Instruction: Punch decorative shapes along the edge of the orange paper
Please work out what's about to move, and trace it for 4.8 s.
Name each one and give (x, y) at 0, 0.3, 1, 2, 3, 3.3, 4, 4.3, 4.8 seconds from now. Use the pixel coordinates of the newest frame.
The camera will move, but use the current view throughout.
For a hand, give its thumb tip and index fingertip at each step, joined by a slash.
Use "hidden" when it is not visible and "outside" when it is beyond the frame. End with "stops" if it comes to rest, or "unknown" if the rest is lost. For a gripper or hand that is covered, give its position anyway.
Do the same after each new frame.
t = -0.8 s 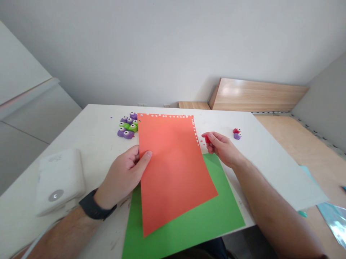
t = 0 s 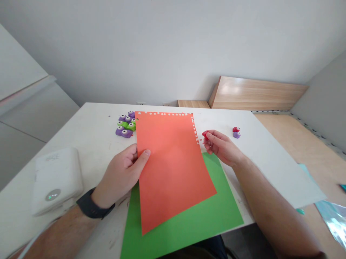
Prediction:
red craft punch: (206, 136) (205, 138) (203, 142) stops
right hand: (207, 134)/(205, 136) (204, 136)/(205, 140) (203, 139)/(202, 144) (203, 138)/(201, 143) (203, 139)/(201, 143) (202, 139)/(200, 143) (201, 143)/(200, 144) stops

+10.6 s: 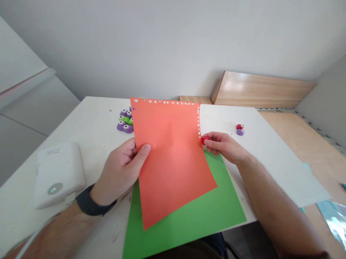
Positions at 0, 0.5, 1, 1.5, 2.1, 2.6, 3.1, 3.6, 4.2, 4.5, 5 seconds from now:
red craft punch: (205, 140) (204, 141) (203, 142) (203, 143) (203, 141) (203, 140) (203, 140) (203, 138) (205, 138) (206, 137) (219, 129)
right hand: (204, 143)/(202, 141) (204, 142)/(202, 141) (204, 141)/(201, 143) (203, 144)/(201, 145) (202, 142)/(201, 144) (202, 141)/(202, 143) (200, 140)/(201, 143) (204, 137)/(202, 140) (206, 136)/(202, 139) (207, 135)/(203, 137) (216, 127)/(216, 128)

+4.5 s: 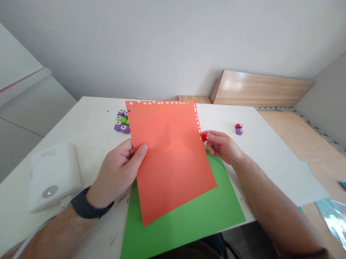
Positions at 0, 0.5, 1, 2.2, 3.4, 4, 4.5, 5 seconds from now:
orange paper sheet: (169, 158) (169, 159) (170, 158) (171, 159) (170, 159) (169, 161) (170, 163) (173, 172)
red craft punch: (205, 137) (218, 128) (218, 132) (217, 132) (218, 128) (249, 126) (245, 134) hidden
left hand: (149, 148)/(149, 146) (149, 148)/(150, 144) (149, 148)/(151, 143) (150, 148)/(152, 142) (149, 148)/(152, 141) (150, 148)/(152, 142) (151, 149)/(153, 145) (154, 152)/(151, 159)
right hand: (206, 135)/(201, 137) (215, 127)/(214, 128) (214, 136)/(214, 130) (217, 133)/(216, 127) (220, 124)/(214, 128) (254, 120)/(248, 128) (249, 130)/(247, 133) (230, 120)/(232, 115)

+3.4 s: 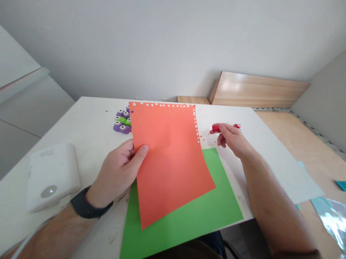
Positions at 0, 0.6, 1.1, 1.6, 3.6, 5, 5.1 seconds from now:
orange paper sheet: (169, 159) (169, 160) (169, 163) (173, 172) hidden (170, 159) (170, 159)
red craft punch: (216, 128) (247, 126) (243, 134) hidden (244, 134) stops
green craft punch: hidden hidden hidden (130, 122) (206, 130) (204, 135) (204, 135)
left hand: (149, 148)/(152, 141) (150, 148)/(152, 142) (151, 149)/(153, 145) (153, 152)/(151, 159) unknown
right hand: (219, 124)/(212, 128) (252, 121)/(246, 129) (247, 130)/(245, 133) (229, 120)/(231, 115) (204, 133)/(203, 132) (205, 130)/(203, 137) (205, 130)/(203, 137)

